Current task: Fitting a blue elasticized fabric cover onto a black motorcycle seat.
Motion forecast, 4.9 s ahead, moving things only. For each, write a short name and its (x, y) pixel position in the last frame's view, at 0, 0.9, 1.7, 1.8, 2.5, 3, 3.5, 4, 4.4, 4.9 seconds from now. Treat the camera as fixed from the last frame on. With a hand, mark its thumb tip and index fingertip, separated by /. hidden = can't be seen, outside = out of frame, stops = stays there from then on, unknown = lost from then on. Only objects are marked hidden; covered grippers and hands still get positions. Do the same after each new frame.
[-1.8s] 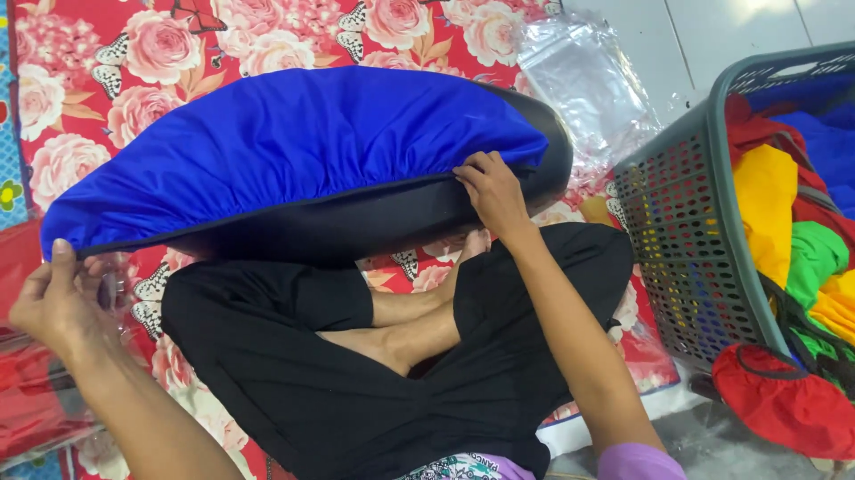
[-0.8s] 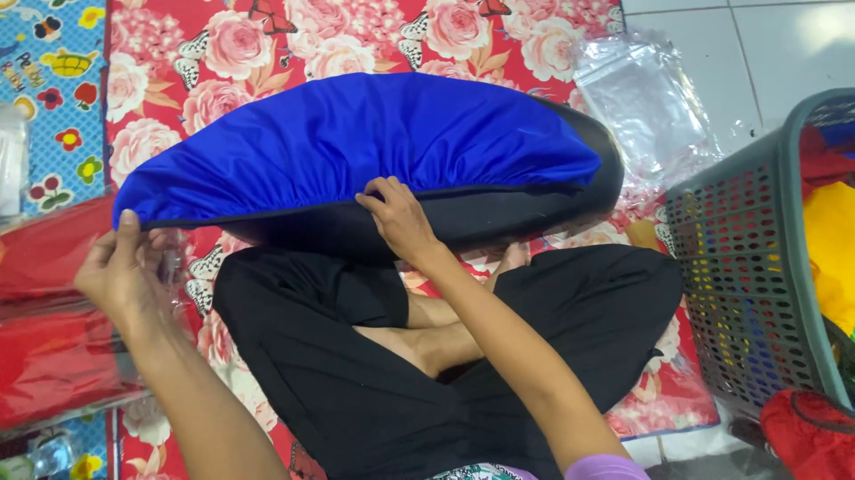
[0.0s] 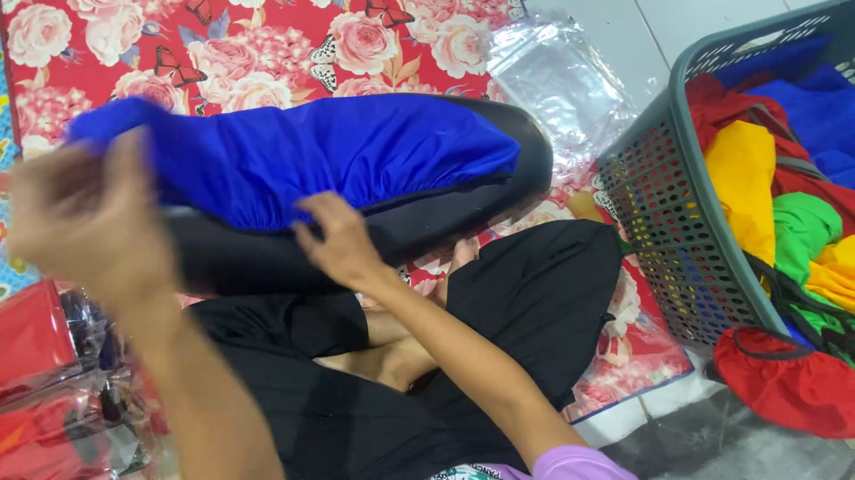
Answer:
blue elasticized fabric cover: (301, 157) (387, 139) (390, 142) (390, 145) (356, 159) (357, 158) (357, 160) (358, 157) stops
left hand: (137, 131)/(108, 153) (323, 215)/(323, 204) (326, 216)/(326, 209) (326, 216)/(325, 209) (283, 242)/(281, 238) (362, 235)/(358, 231) (365, 234)/(362, 229) (367, 233)/(359, 226) (369, 231)/(356, 221) (354, 220)/(353, 220)
right hand: (303, 223)/(299, 204) (507, 140)/(520, 138) (502, 164)/(513, 166) (501, 164)/(513, 165) (477, 167)/(490, 163) stops

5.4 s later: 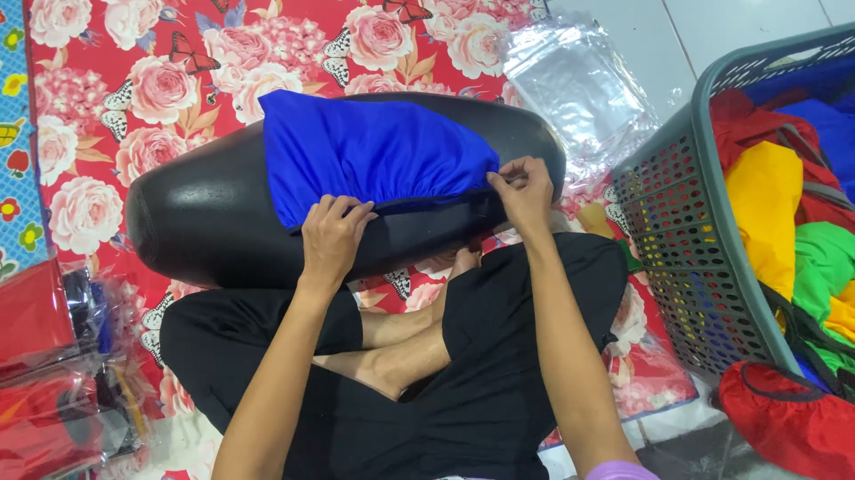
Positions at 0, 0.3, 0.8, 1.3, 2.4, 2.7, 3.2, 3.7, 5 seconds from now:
blue elasticized fabric cover: (367, 155) (369, 157) (363, 155) (359, 155) (370, 157) (370, 158) (366, 161) (367, 160) (362, 176)
left hand: (374, 212)/(369, 208) (373, 212)/(368, 207) (369, 213)/(366, 208) (365, 213)/(363, 210) (361, 216)/(363, 214) (308, 229)/(299, 224) (294, 228)/(286, 222) (291, 233)/(284, 220) (283, 258)/(276, 257)
right hand: (492, 176)/(506, 176) (437, 205)/(442, 209) (443, 202)/(441, 193) (454, 201)/(449, 197) (495, 196)/(498, 188) (499, 195)/(500, 185) (492, 197)/(495, 194) stops

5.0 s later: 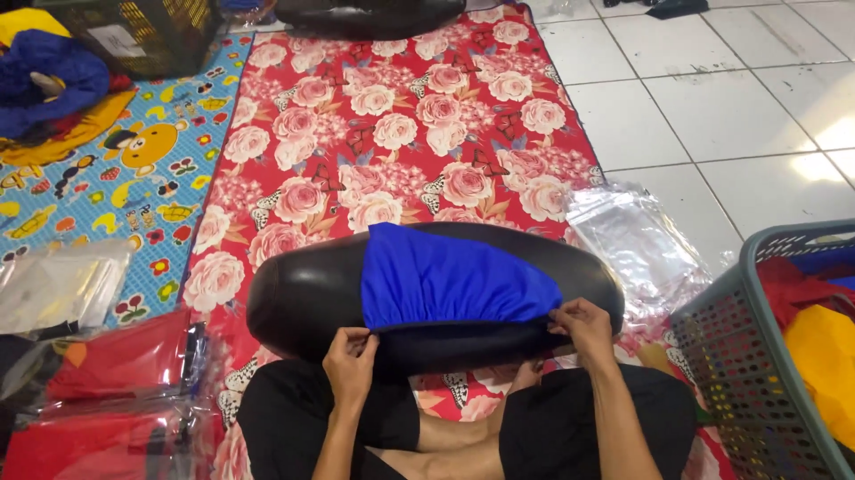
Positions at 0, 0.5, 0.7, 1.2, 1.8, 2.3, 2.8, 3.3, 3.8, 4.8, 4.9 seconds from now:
blue elasticized fabric cover: (448, 280) (454, 272) (452, 280) (452, 285) (449, 280) (449, 279) (456, 281) (469, 271) (461, 292) (451, 297) (449, 299)
left hand: (372, 337)/(367, 335) (354, 268)/(350, 267) (359, 228)/(361, 220) (386, 221)/(382, 227) (389, 222)/(374, 239) (387, 225)/(369, 234) (369, 305)/(365, 323) (391, 276)/(384, 282) (392, 322)/(399, 345) (432, 357)/(414, 360) (429, 357)/(414, 360)
right hand: (551, 312)/(558, 314) (568, 310)/(570, 307) (567, 313)/(571, 303) (563, 315)/(565, 312) (561, 312)/(564, 309) (561, 313)/(565, 310) (571, 316)/(575, 309) (561, 342)/(567, 344) (465, 407)/(475, 408) (463, 431)/(450, 368) (456, 425)/(438, 373)

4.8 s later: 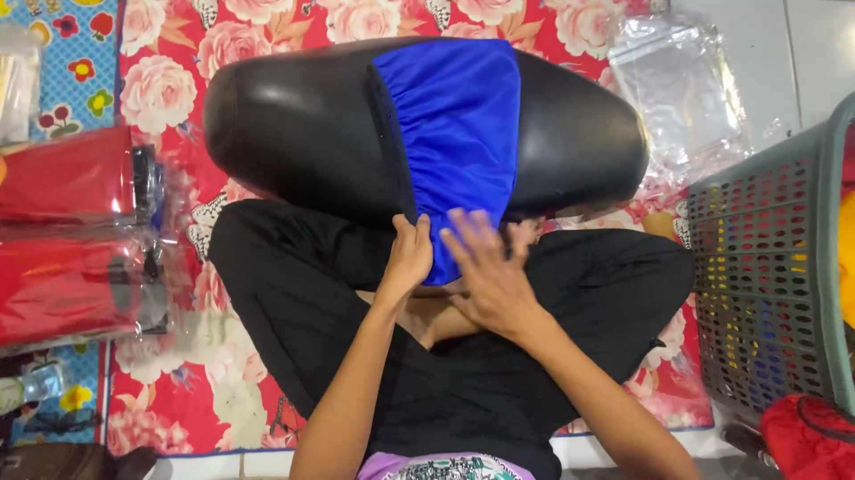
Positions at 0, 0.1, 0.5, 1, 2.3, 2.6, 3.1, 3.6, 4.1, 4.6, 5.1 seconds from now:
blue elasticized fabric cover: (454, 149) (452, 152) (449, 147) (445, 134) (452, 138) (453, 155) (453, 146) (451, 151) (456, 143) stops
left hand: (425, 216)/(404, 218) (423, 216)/(404, 218) (412, 224)/(422, 224) (414, 226)/(416, 221) (426, 235)/(422, 235) (421, 233)/(421, 235) (433, 232)/(425, 237) (422, 211)/(411, 219) (408, 189)/(406, 192) (420, 181)/(408, 194) (411, 191)/(409, 195)
right hand: (452, 291)/(447, 231) (445, 286)/(432, 235) (414, 285)/(421, 229) (392, 193)/(398, 188) (437, 272)/(438, 258) (439, 273)/(437, 270) (439, 281)/(429, 267) (441, 272)/(434, 268) (435, 272)/(436, 273) stops

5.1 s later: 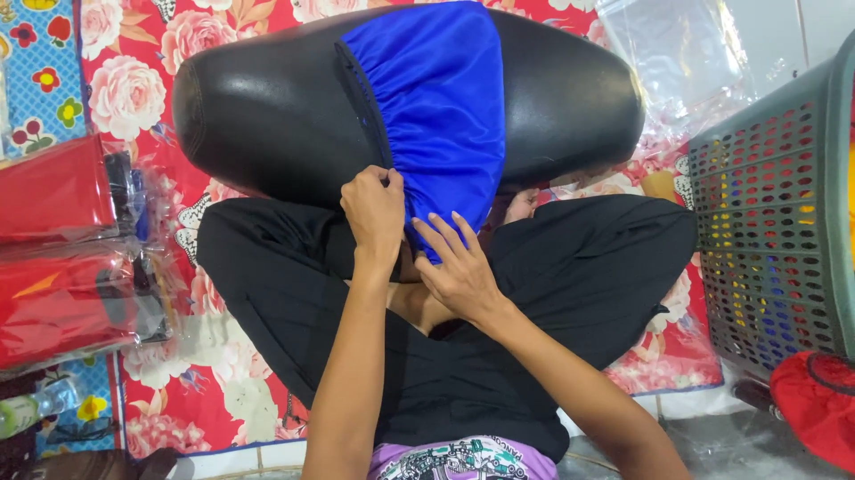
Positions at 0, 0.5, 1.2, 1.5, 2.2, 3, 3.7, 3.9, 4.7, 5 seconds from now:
blue elasticized fabric cover: (433, 117) (433, 119) (429, 99) (424, 91) (422, 85) (428, 89) (429, 84) (430, 83) (434, 82) (427, 104)
left hand: (392, 174)/(392, 178) (391, 176)/(390, 178) (393, 188)/(402, 180) (390, 181)/(387, 175) (388, 164)/(384, 179) (393, 156)/(383, 172) (419, 139)/(416, 116) (413, 145)/(413, 116) (403, 168)/(397, 153) (383, 128)/(378, 124)
right hand: (419, 259)/(423, 259) (418, 260)/(424, 262) (421, 167)/(409, 163) (384, 86)/(378, 81) (362, 84)/(376, 75) (400, 77)/(408, 80) (425, 178)/(428, 105) (445, 180)/(441, 109) (478, 151)/(470, 140) (483, 112)/(478, 99)

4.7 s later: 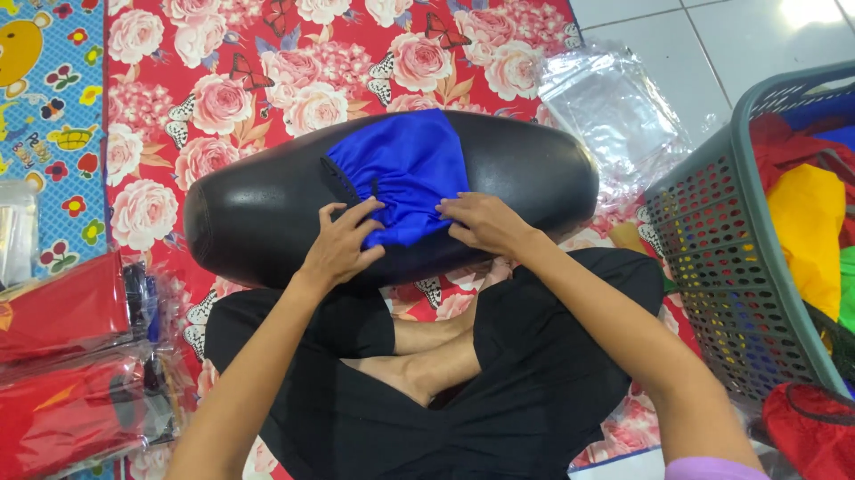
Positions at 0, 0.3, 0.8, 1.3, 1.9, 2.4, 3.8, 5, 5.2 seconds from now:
blue elasticized fabric cover: (403, 173) (398, 192) (402, 180) (399, 180) (399, 178) (395, 179) (403, 175) (419, 174) (424, 169)
left hand: (385, 247)/(378, 235) (363, 217)/(359, 212) (370, 183)/(351, 181) (384, 204)/(349, 191) (372, 193)/(349, 187) (368, 182)/(347, 182) (410, 190)/(371, 162) (414, 190)/(374, 155) (412, 198)/(375, 160)
right hand: (449, 225)/(441, 217) (448, 193)/(441, 183) (444, 133)/(448, 135) (440, 129)/(446, 130) (432, 134)/(447, 131) (440, 131)/(442, 130) (438, 132)/(454, 139) (425, 121)/(425, 91) (374, 183)/(373, 150)

